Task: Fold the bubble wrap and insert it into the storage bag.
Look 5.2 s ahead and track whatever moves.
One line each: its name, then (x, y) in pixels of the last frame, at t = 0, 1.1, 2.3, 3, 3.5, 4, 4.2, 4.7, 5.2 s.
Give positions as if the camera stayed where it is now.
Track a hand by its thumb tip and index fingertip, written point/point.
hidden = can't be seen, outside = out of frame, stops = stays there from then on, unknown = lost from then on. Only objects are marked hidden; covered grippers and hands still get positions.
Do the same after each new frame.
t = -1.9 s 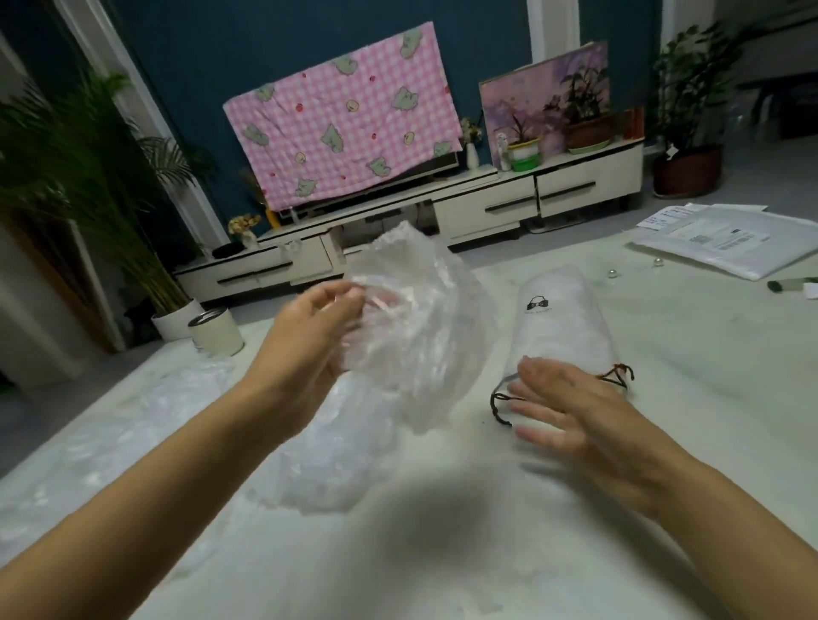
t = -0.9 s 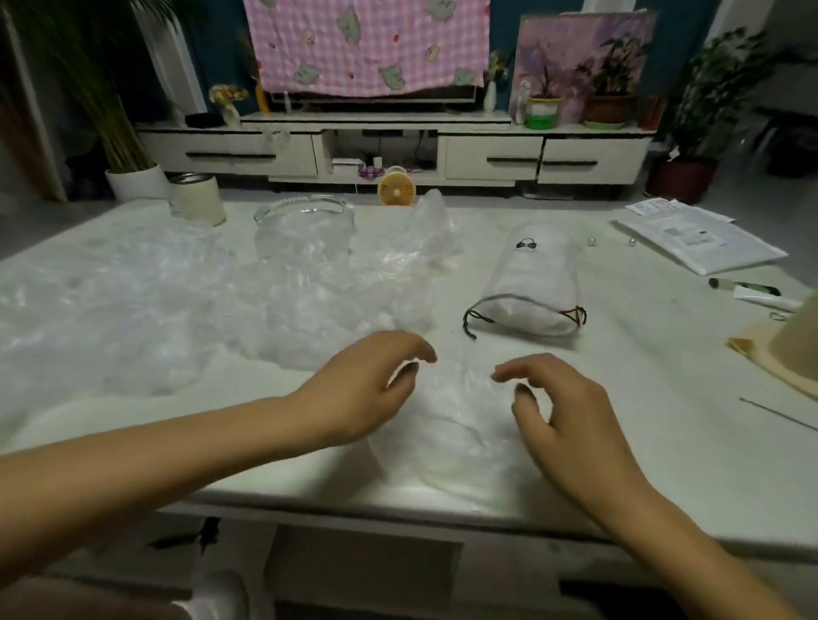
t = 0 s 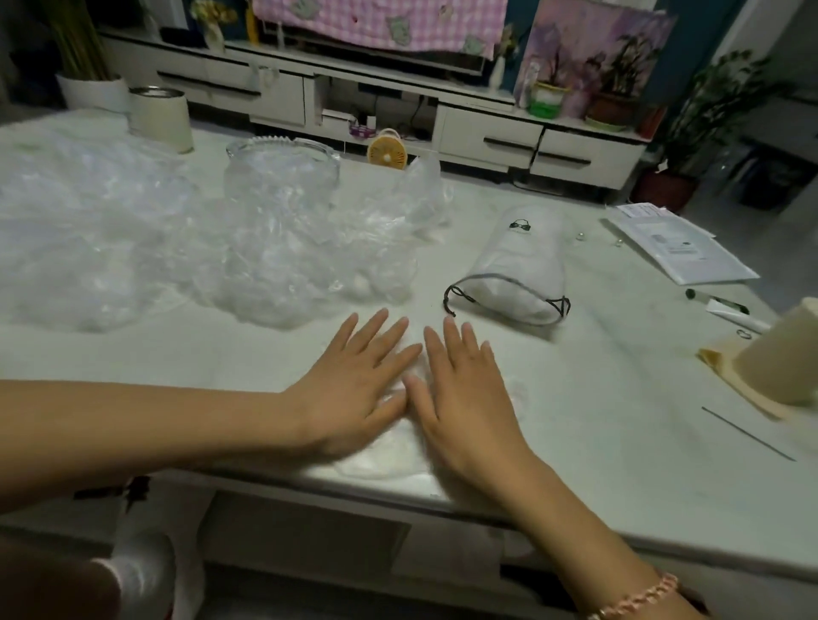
clear crinkled plastic wrap: (412, 428) (413, 366) (438, 468) (418, 423) (423, 434) (383, 366) (399, 341) (411, 346) (431, 343)
left hand: (420, 392)/(427, 332) (378, 330)/(362, 362) (429, 385)/(382, 370) (409, 333)/(409, 346) (424, 369)/(437, 369) (389, 327)/(384, 338) (386, 335)/(381, 337) (411, 349)/(401, 342) (406, 341)/(411, 333)
right hand: (408, 363)/(424, 316) (435, 391)/(454, 385) (413, 402)/(400, 327) (428, 338)/(410, 321) (458, 348)/(417, 334) (403, 402)/(362, 381) (397, 372)/(392, 361) (408, 362)/(416, 377) (430, 361)/(412, 329)

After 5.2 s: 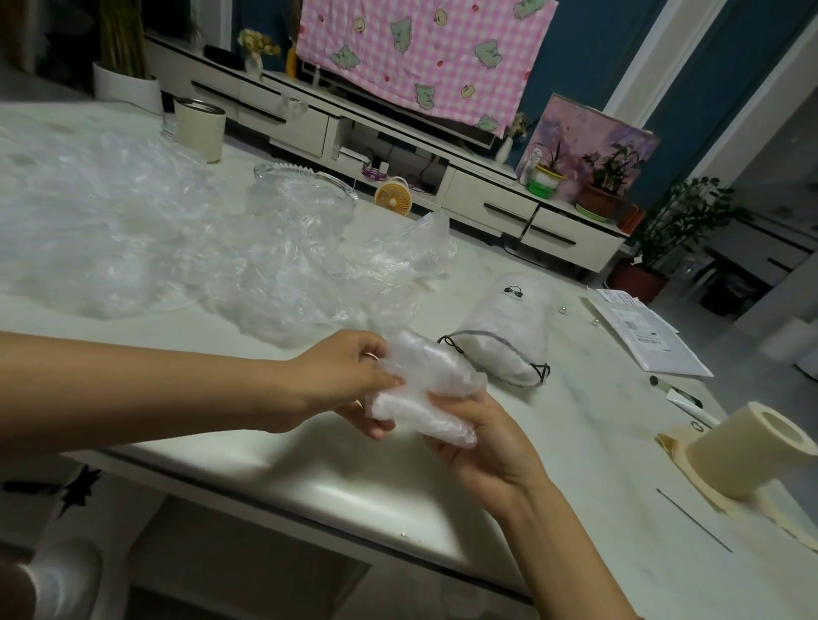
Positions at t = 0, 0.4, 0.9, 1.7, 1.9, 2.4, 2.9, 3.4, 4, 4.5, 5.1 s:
clear crinkled plastic wrap: (426, 386) (425, 380) (416, 430) (421, 422) (410, 421) (448, 390) (476, 381) (513, 375) (553, 367) hidden hidden
white drawstring storage bag: (504, 331) (504, 331) (504, 331) (504, 331) (504, 331) (504, 331) (504, 331) (523, 325) (536, 338) (520, 331) (524, 333)
left hand: (402, 379)/(407, 373) (393, 369)/(421, 347) (396, 398)/(414, 410) (400, 405)/(428, 394) (395, 392)/(424, 393) (446, 365)/(454, 362) (480, 382)/(474, 378) (529, 330)/(511, 327) (555, 342)/(542, 346) (501, 336)/(481, 332) (481, 207)/(477, 221)
right hand: (423, 403)/(411, 370) (449, 406)/(460, 401) (402, 456)/(389, 436) (402, 445)/(417, 422) (406, 438)/(395, 430) (444, 384)/(432, 369) (479, 380)/(458, 366) (513, 383)/(525, 375) (543, 383)/(562, 367) (528, 360)/(544, 341) (470, 309)/(515, 277)

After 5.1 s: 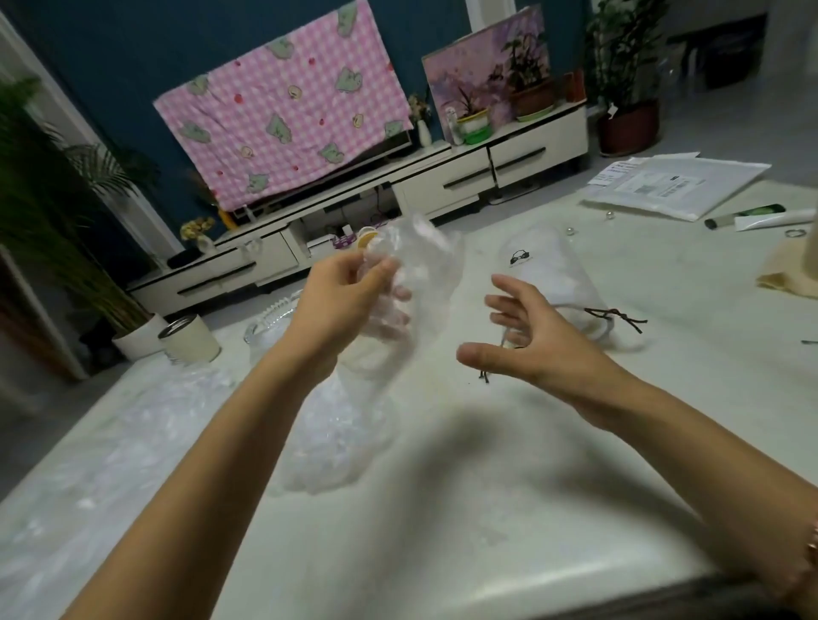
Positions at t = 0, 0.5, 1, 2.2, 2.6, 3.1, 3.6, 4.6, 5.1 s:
clear crinkled plastic wrap: (409, 288) (453, 417) (507, 505) (492, 498) (512, 519) (486, 476) (500, 457) (515, 468) (478, 496)
left hand: (395, 256)/(402, 267) (390, 395)/(403, 396) (459, 470)/(472, 449) (490, 495)/(461, 432) (493, 543)/(496, 517) (443, 462)/(438, 523) (431, 431)/(407, 429) (381, 411)/(388, 416) (393, 421)/(412, 429)
right hand: (452, 354)/(480, 275) (528, 377)/(539, 387) (540, 466)/(534, 469) (482, 498)/(482, 426) (555, 584)/(540, 516) (530, 467)/(545, 476) (535, 397)/(566, 410) (484, 445)/(496, 457) (461, 495)/(469, 488)

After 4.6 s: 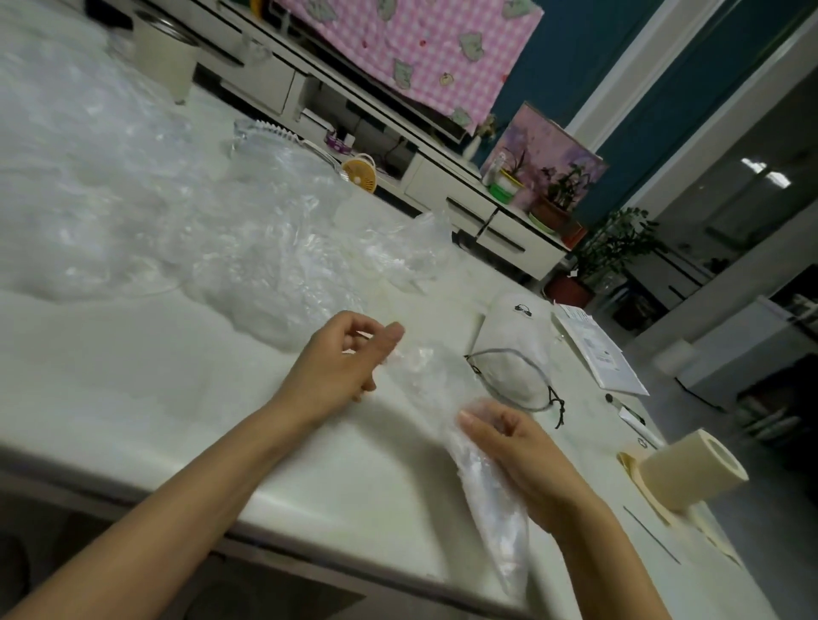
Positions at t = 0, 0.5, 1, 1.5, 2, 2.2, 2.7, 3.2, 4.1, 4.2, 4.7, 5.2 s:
clear crinkled plastic wrap: (470, 454) (418, 452) (407, 448) (399, 441) (381, 412) (399, 389) (405, 394) (405, 403) (408, 417) (407, 416) (463, 423) (525, 410)
left hand: (405, 325)/(385, 331) (390, 339)/(401, 359) (422, 374)/(412, 373) (409, 381)/(426, 378) (390, 374)/(397, 377) (400, 375)/(391, 377) (396, 390)/(406, 380) (391, 390)/(406, 377) (400, 382)/(418, 383) (397, 377)/(423, 383) (465, 408)/(455, 426) (493, 364)/(491, 340)
right hand: (452, 419)/(446, 434) (404, 441)/(410, 440) (409, 380)/(408, 376) (429, 387)/(412, 381) (378, 445)/(368, 427) (382, 422)/(379, 425) (408, 403)/(420, 388) (396, 405)/(406, 394) (404, 406)/(403, 408) (401, 422)/(407, 420) (462, 407)/(456, 411) (528, 410)/(560, 414)

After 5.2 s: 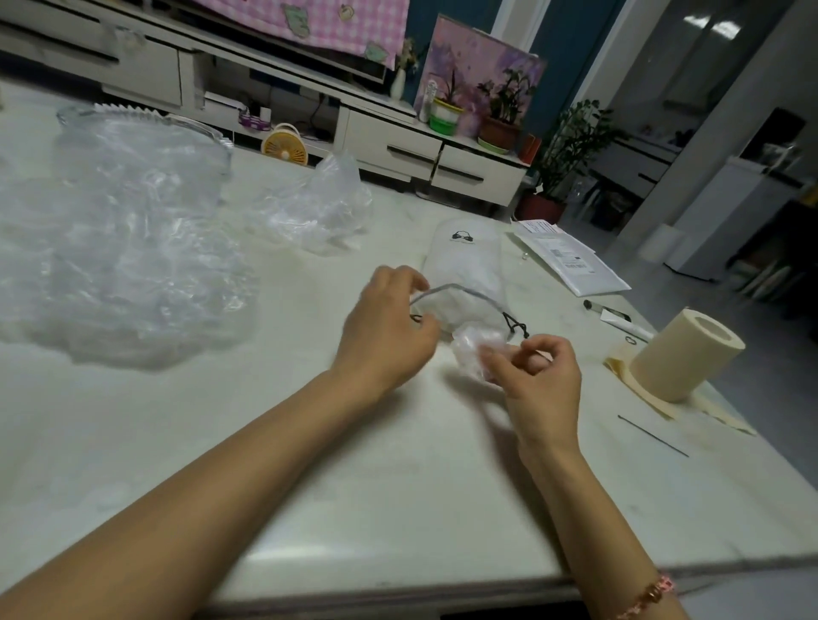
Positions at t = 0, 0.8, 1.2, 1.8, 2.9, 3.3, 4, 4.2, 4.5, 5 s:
clear crinkled plastic wrap: hidden hidden hidden (313, 281) (355, 478) (344, 438) (336, 404) (350, 407) (348, 410) (370, 427)
white drawstring storage bag: (463, 279) (446, 249) (455, 275) stops
left hand: (430, 308)/(423, 281) (401, 298)/(404, 296) (300, 341)/(324, 325) (89, 344)/(125, 314) (353, 517)/(343, 465) (296, 568)/(318, 448) (257, 343)/(221, 348) (262, 347)/(219, 343) (298, 340)/(249, 352) (268, 203)/(250, 218)
right hand: (482, 348)/(517, 341) (430, 284)/(437, 262) (240, 247)/(289, 256) (400, 295)/(373, 285) (360, 603)/(365, 485) (415, 434)/(409, 464) (420, 365)/(447, 383) (457, 369)/(474, 379) (390, 340)/(407, 309) (346, 359)/(352, 366)

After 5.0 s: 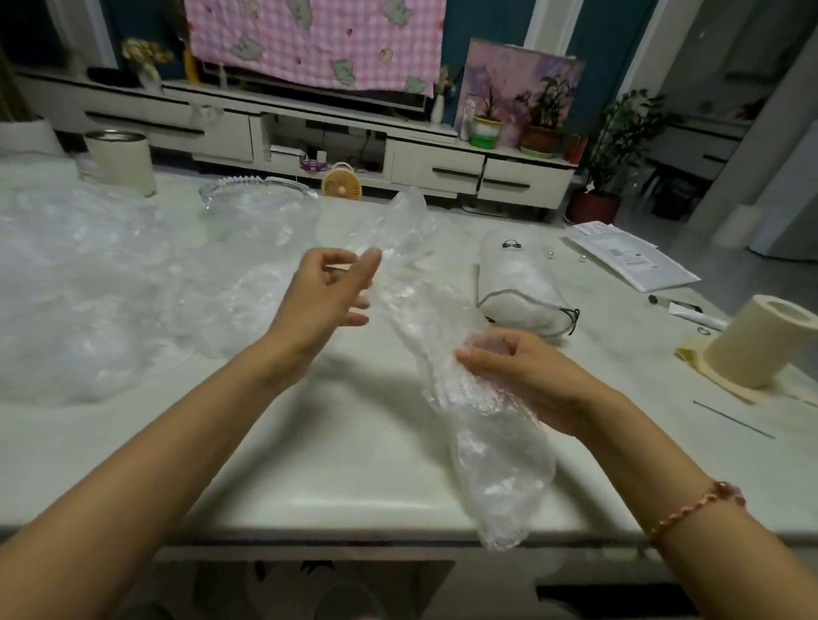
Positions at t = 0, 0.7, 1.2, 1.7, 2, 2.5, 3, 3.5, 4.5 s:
clear crinkled plastic wrap: (470, 409) (445, 442) (402, 417) (415, 358) (419, 350) (433, 366) (422, 357) (426, 382) (423, 367)
left hand: (388, 246)/(367, 257) (409, 320)/(439, 347) (413, 343)/(433, 340) (419, 332)/(404, 344) (438, 361)/(429, 333) (423, 363)/(431, 340) (414, 365)/(416, 333) (401, 372)/(424, 361) (405, 325)/(411, 329)
right hand: (447, 356)/(449, 363) (458, 370)/(439, 368) (465, 412)/(407, 326) (411, 380)/(418, 393) (417, 362)/(425, 381) (434, 369)/(424, 344) (437, 357)/(435, 348) (422, 395)/(410, 375) (418, 376)/(408, 374)

